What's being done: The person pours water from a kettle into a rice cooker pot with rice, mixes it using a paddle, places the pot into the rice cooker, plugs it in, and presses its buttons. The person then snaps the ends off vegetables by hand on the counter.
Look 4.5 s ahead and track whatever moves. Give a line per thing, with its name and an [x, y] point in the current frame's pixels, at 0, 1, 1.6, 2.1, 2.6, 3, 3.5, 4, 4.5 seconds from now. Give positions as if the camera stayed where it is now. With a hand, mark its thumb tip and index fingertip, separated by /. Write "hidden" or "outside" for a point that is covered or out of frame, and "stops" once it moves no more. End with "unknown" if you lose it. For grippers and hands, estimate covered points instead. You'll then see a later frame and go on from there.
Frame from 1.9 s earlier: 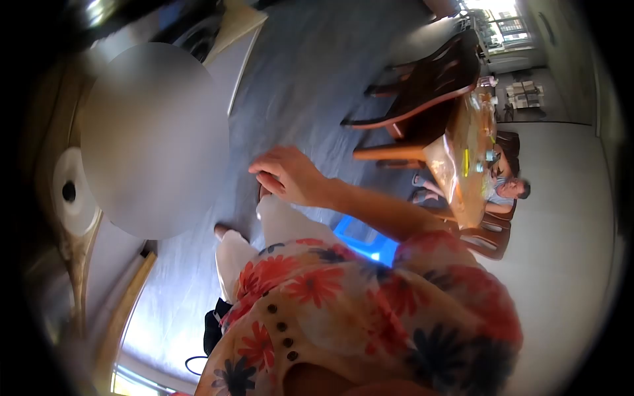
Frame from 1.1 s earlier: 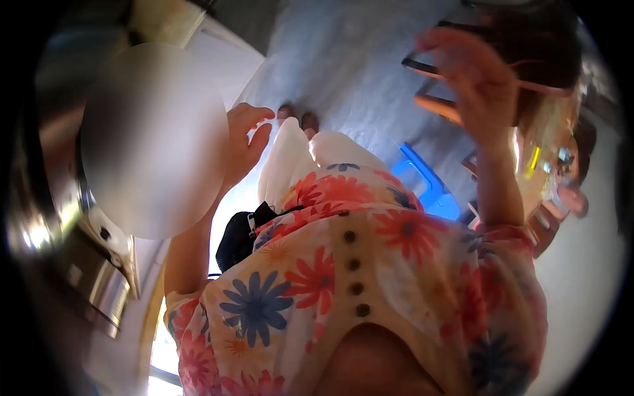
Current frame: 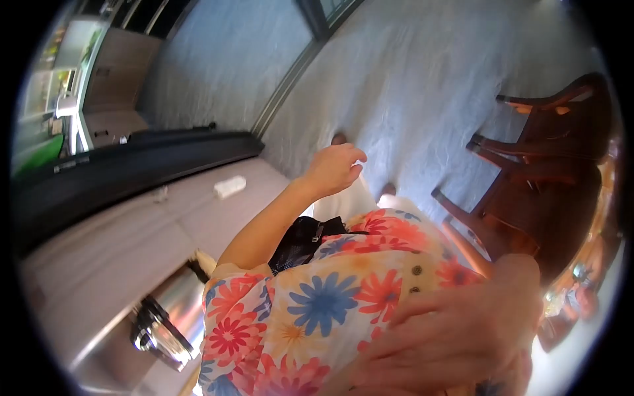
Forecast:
left hand: [359, 167]/[362, 162] [238, 36]/[241, 38] [165, 39]/[169, 38] [93, 28]/[92, 26] unknown
right hand: outside/[355, 395] [363, 24]/[372, 31] [256, 11]/[280, 15] outside outside outside outside outside [167, 2]/[170, 1]

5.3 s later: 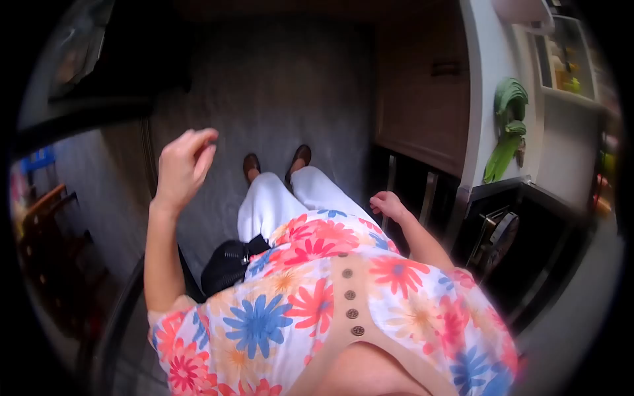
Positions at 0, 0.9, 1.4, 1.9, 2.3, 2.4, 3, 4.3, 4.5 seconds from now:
left hand: [211, 145]/[213, 133] [366, 78]/[374, 73] [433, 60]/[436, 60] outside outside outside outside unknown
right hand: [371, 200]/[371, 203] [499, 159]/[514, 162] [491, 169]/[510, 172] [529, 105]/[529, 102] outside outside outside unknown

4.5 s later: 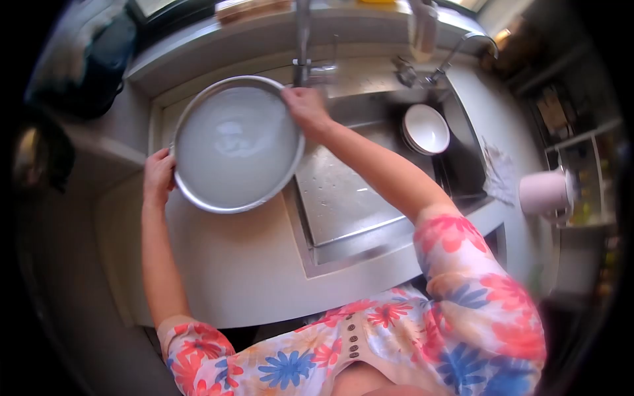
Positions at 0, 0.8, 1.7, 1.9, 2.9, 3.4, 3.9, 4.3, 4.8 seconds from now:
round metal basin: [238, 145] [214, 134] stops
white dishcloth: [498, 173] [498, 174] [511, 190] [507, 173] [522, 192] stops
flat green bean pod: hidden hidden hidden hidden [519, 330] [530, 328] [526, 338] [516, 346] [520, 359]
left hand: [174, 159]/[181, 155] [156, 205]/[151, 197] [513, 193]/[514, 185] [505, 168]/[502, 161] [538, 296]/[541, 293] [534, 307]/[536, 305] [528, 341]/[530, 339] [516, 353]/[519, 352] [521, 361]/[518, 360]
right hand: [283, 91]/[280, 103] [481, 164]/[490, 153] [514, 264]/[513, 261] [516, 276]/[516, 272] [516, 334]/[515, 334] [524, 337]/[524, 334] [524, 351]/[522, 348] [518, 353]/[512, 355] [528, 360]/[520, 366]

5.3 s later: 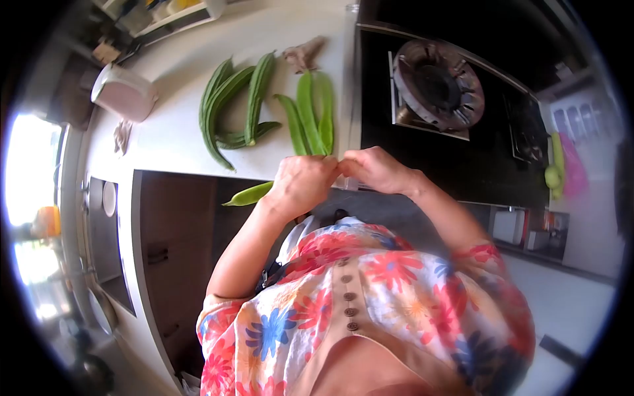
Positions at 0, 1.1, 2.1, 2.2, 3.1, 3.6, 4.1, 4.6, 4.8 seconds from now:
flat green bean pod: [282, 185] [342, 153] [315, 160] [332, 156] [293, 129] [332, 121] [345, 115] [349, 119] [349, 119]
left hand: [337, 171]/[327, 175] [370, 144]/[369, 143] [347, 139]/[346, 139] [348, 134]/[350, 137] [266, 106]/[275, 101] [345, 143]/[345, 133] [351, 122]/[339, 119] [311, 100]/[294, 87] [309, 99]/[298, 97]
right hand: [340, 164]/[345, 172] [387, 129]/[387, 160] [360, 131]/[370, 149] [362, 139]/[370, 158] [335, 168]/[334, 179] [359, 160]/[359, 176] [387, 190]/[378, 199] [394, 192]/[401, 203] [395, 179]/[400, 197]

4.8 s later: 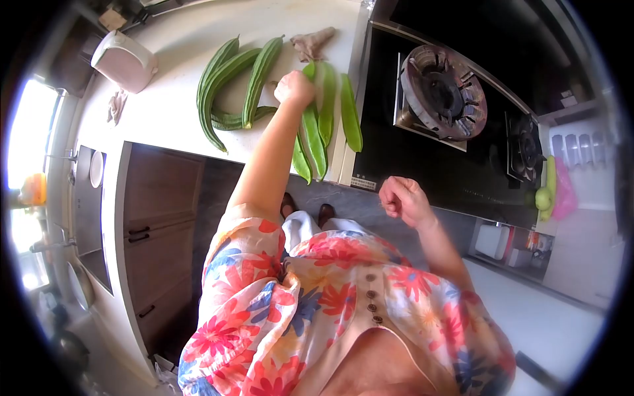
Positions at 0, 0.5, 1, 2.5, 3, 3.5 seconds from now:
long flat green bean pod: [310, 123] [323, 122] [330, 146] [280, 152] [280, 144] [302, 143]
left hand: [312, 88]/[301, 85] [329, 91]/[329, 76] [327, 148]/[336, 132] [233, 75]/[236, 73] [268, 90]/[270, 88] [318, 104]/[311, 107]
right hand: [390, 179]/[393, 198] [397, 148]/[399, 166] [369, 140]/[371, 142] [349, 192]/[347, 194] [338, 173]/[337, 187] [322, 204]/[329, 201]

